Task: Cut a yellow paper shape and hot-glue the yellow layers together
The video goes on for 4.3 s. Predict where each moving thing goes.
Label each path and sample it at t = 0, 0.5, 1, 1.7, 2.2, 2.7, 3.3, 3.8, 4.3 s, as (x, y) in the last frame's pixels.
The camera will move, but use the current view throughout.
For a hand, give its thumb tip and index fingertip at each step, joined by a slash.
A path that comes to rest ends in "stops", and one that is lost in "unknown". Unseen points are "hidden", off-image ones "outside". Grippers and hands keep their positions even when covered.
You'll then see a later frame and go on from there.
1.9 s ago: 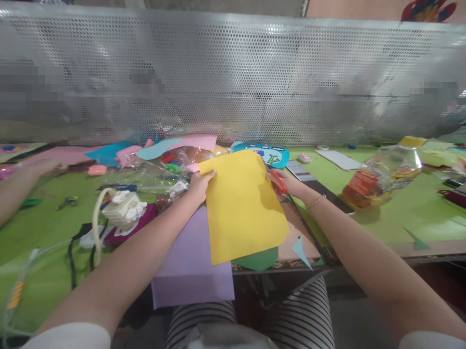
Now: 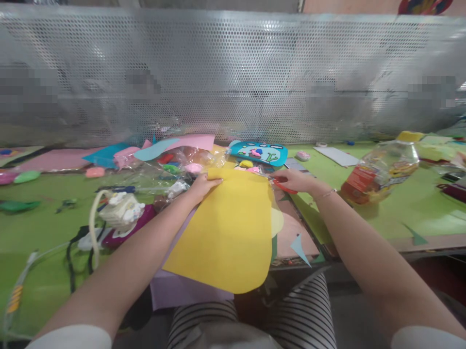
yellow paper sheet: (229, 227) (229, 227) (229, 227) (229, 225) (229, 226) (229, 225) (238, 211) (242, 205) (243, 204)
left hand: (225, 182)/(223, 177) (225, 182)/(224, 177) (225, 182)/(224, 177) (225, 182)/(223, 177) (225, 181)/(223, 177) (225, 182)/(223, 177) (219, 175)/(216, 171) stops
right hand: (272, 186)/(267, 180) (272, 187)/(266, 181) (272, 186)/(267, 181) (274, 185)/(267, 179) (276, 184)/(267, 179) (275, 181)/(276, 184) (268, 173)/(274, 180) (266, 174)/(270, 181) (264, 175)/(269, 183)

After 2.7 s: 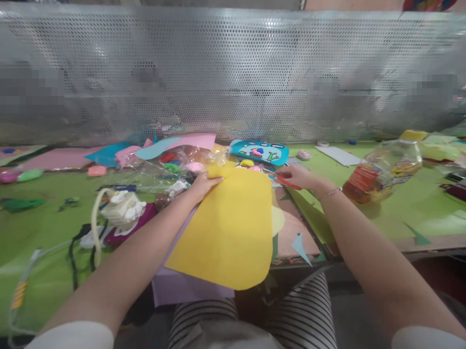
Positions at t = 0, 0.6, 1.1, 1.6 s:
yellow paper sheet: (230, 224) (239, 210) (243, 204) (244, 204)
left hand: (226, 181)/(224, 176) (219, 174)/(217, 170) stops
right hand: (276, 181)/(277, 183) (269, 173)/(275, 179) (267, 173)/(271, 181) (265, 175)/(270, 183)

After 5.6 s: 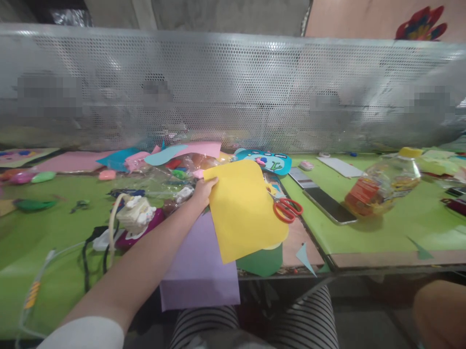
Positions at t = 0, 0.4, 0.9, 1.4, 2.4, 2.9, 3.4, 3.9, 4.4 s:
yellow paper sheet: (245, 210) (245, 211) (243, 207) (243, 208) (236, 226) (234, 230) stops
red-handled scissors: (284, 207) (284, 207) (284, 207) (282, 199) (279, 185) stops
left hand: (220, 180)/(218, 177) (221, 180)/(219, 177) (220, 178)/(217, 175) (220, 178)/(217, 175) (228, 185)/(225, 180) (229, 186)/(228, 181) stops

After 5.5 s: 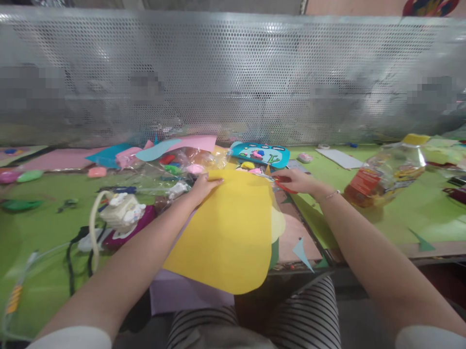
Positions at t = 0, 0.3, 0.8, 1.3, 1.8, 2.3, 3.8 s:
yellow paper sheet: (229, 228) (229, 228) (229, 228) (228, 228) (229, 228) (229, 227) (244, 200)
left hand: (225, 181)/(225, 177) (226, 181)/(224, 177) (226, 181)/(225, 177) (226, 182)/(225, 177) (226, 182)/(225, 177) (226, 182)/(224, 177) (216, 176)/(213, 170)
right hand: (277, 184)/(269, 177) (277, 184)/(269, 178) (277, 184)/(269, 178) (278, 184)/(269, 179) (278, 184)/(270, 179) (278, 183)/(270, 178) (272, 167)/(273, 171)

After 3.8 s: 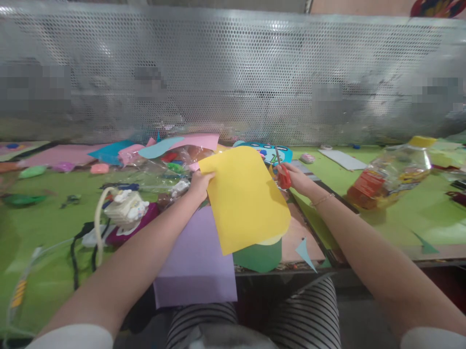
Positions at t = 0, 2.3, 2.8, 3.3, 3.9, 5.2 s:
yellow paper sheet: (246, 199) hidden (199, 245) (255, 224) (248, 209) (244, 197)
red-handled scissors: (282, 173) (263, 182) (264, 179) (290, 170) (290, 167) (279, 177)
right hand: (275, 166)/(276, 170) (254, 184)/(254, 174) (254, 185)/(254, 175) (276, 174)/(278, 165) (277, 168)/(282, 160) (270, 173)/(273, 179)

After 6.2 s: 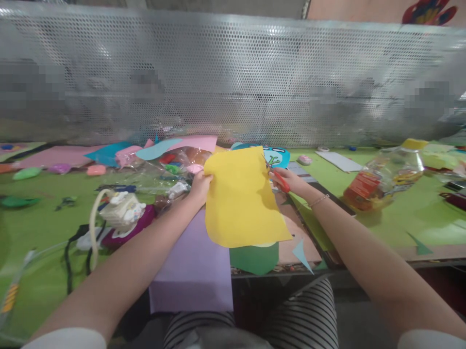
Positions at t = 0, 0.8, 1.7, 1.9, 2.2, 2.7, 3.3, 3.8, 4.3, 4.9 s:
yellow paper sheet: (241, 198) (241, 198) (240, 199) (239, 200) (238, 200) (239, 200) (238, 201) (237, 202) (237, 206) (237, 209)
right hand: (269, 174)/(273, 181) (269, 173)/(273, 180) (270, 173)/(275, 180) (269, 175)/(275, 181) (270, 174)/(276, 181) (270, 174)/(276, 180) (271, 174)/(277, 180) (272, 176)/(278, 180) (273, 177)/(280, 181) (273, 178)/(284, 182)

